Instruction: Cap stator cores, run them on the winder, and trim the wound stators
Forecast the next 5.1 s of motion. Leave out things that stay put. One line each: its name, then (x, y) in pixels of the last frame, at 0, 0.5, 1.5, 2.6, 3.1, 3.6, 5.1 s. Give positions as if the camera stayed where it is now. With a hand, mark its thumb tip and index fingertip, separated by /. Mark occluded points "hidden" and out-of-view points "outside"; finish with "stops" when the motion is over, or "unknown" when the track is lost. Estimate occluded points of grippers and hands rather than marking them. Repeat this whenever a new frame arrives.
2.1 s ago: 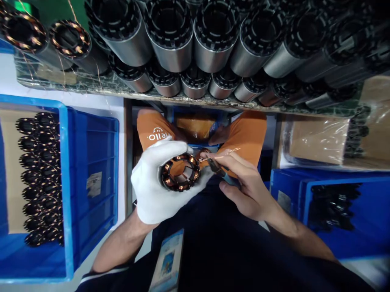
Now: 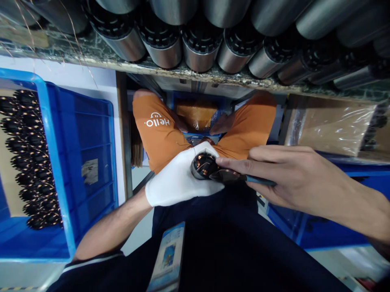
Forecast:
blue-handled wire cutters: (241, 177) (239, 176) (239, 174) hidden hidden hidden (211, 164)
copper-wound stator: (205, 167) (212, 166) (220, 171) (35, 171) outside hidden hidden
copper-wound stator: (18, 11) (18, 11) (18, 11) (18, 11) (18, 11) (18, 11) (163, 175)
left hand: (221, 186)/(215, 169) (221, 177)/(217, 165) (227, 179)/(222, 170) (67, 171)/(29, 149) outside outside (190, 172)/(168, 153)
right hand: (247, 174)/(220, 161) (245, 171)/(218, 157) (244, 168)/(220, 153) unknown

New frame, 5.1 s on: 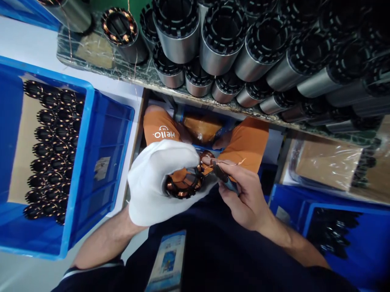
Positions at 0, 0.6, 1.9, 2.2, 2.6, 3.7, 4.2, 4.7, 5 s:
blue-handled wire cutters: (224, 177) (216, 149) (239, 185) (245, 187) (247, 179) hidden (236, 165) (222, 171) (210, 176)
copper-wound stator: (183, 180) (202, 172) (212, 171) (218, 174) (224, 175) (70, 137) (22, 113) hidden hidden
copper-wound stator: (70, 12) (70, 12) (70, 12) (70, 12) (70, 12) (70, 12) (70, 12) (70, 12) outside
left hand: (205, 181)/(197, 163) (205, 184)/(210, 163) (219, 183)/(216, 170) (226, 187)/(221, 175) (230, 186)/(224, 175) (104, 146)/(63, 115) (35, 110)/(24, 105) (55, 42)/outside (73, 11)/(49, 4)
right hand: (219, 188)/(204, 161) (208, 175)/(208, 164) (245, 186)/(221, 167) (252, 187)/(226, 168) (251, 182)/(227, 159) unknown

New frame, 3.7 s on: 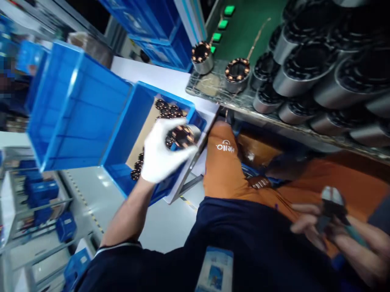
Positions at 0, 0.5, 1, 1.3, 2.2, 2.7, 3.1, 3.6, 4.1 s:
blue-handled wire cutters: hidden (311, 209) (293, 208) (279, 208) (310, 211) (297, 176) (361, 215) (342, 245) (330, 238)
copper-wound stator: (182, 138) (149, 115) hidden hidden hidden hidden hidden hidden hidden
copper-wound stator: (202, 58) (202, 58) (202, 58) (199, 51) (263, 186) (276, 198) (288, 204) (285, 204) (291, 212)
left hand: (196, 148)/(186, 124) (156, 115)/(152, 111) (191, 80)/(185, 59) (212, 63)/(202, 62) (282, 201)/(285, 187) (288, 214)/(302, 197) (297, 245)/(307, 227) (308, 238)/(308, 216) (298, 224)/(294, 211)

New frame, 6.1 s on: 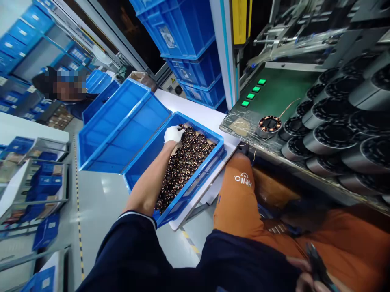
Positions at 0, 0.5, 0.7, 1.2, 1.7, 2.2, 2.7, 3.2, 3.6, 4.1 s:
blue-handled wire cutters: (317, 264) (321, 263) (324, 263) (331, 260) (346, 260) (324, 226) outside outside outside outside
copper-wound stator: (269, 127) (269, 127) (272, 128) (273, 191) (288, 225) (299, 240) (316, 256) (314, 252) (320, 251) (328, 257)
left hand: (186, 129)/(182, 128) (218, 127)/(215, 114) (276, 140)/(272, 128) (303, 209)/(288, 175) (316, 254)/(317, 214) (322, 255)/(335, 231) outside/(342, 277) outside/(342, 276) (342, 281)/(328, 254) (347, 288)/(334, 262)

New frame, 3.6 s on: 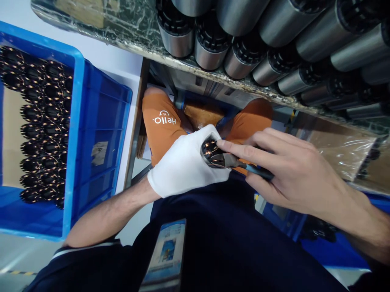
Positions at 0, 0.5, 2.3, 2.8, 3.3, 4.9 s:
blue-handled wire cutters: (243, 165) (245, 163) (226, 158) (199, 155) (170, 152) outside
copper-wound stator: (214, 153) (220, 155) (131, 141) (13, 96) hidden hidden
left hand: (227, 165)/(218, 152) (230, 168)/(223, 156) (134, 147)/(122, 142) (14, 91)/outside (80, 133)/(82, 120) (174, 165)/(176, 155)
right hand: (248, 165)/(221, 143) (249, 165)/(224, 144) (217, 174)/(210, 170) unknown

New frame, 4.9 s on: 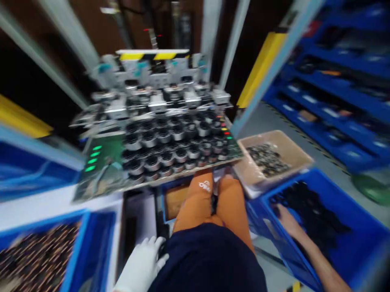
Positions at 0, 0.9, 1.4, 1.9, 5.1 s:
pair of steel stator cores: hidden (253, 156) (262, 166) (279, 184) (249, 194)
handful of black plastic end caps: hidden (263, 203) (265, 211) hidden (281, 209)
left hand: (164, 255)/(165, 243) (258, 159)/(257, 154) unknown

